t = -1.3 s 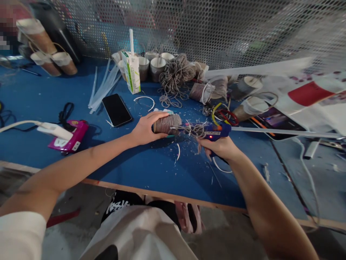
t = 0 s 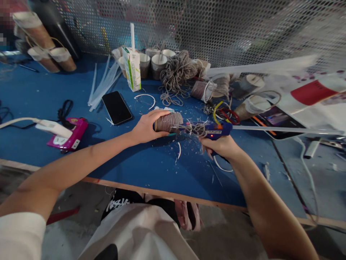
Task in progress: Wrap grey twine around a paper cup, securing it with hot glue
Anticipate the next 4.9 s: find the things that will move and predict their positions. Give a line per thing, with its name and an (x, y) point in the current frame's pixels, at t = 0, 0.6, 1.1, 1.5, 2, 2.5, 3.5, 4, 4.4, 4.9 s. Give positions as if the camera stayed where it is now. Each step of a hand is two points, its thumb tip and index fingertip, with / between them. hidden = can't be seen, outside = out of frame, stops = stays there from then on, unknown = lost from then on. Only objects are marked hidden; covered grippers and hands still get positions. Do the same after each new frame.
blue hot glue gun: (214, 131) (226, 126) (206, 134) (207, 136) (207, 136) (207, 136) (207, 136) (207, 136) (207, 136) hidden
thin wooden stick: hidden hidden hidden hidden hidden hidden hidden hidden (207, 120) (177, 128)
left hand: (170, 134)/(170, 113) (170, 133)/(169, 112) (169, 127)/(165, 109) (169, 126)/(165, 109) (169, 127)/(165, 110) (168, 127)/(165, 110) (169, 128)/(165, 111) (170, 129)/(166, 111) (169, 129)/(167, 112) (170, 132)/(169, 115)
right hand: (197, 140)/(202, 140) (200, 128)/(208, 133) (196, 144)/(207, 127) (254, 119)/(257, 121) (221, 101)/(227, 96) (217, 94)/(224, 89) (275, 117)/(299, 122) unknown

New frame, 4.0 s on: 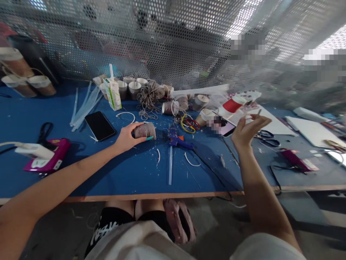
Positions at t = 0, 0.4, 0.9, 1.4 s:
thin wooden stick: hidden (174, 128) (155, 137) (154, 137)

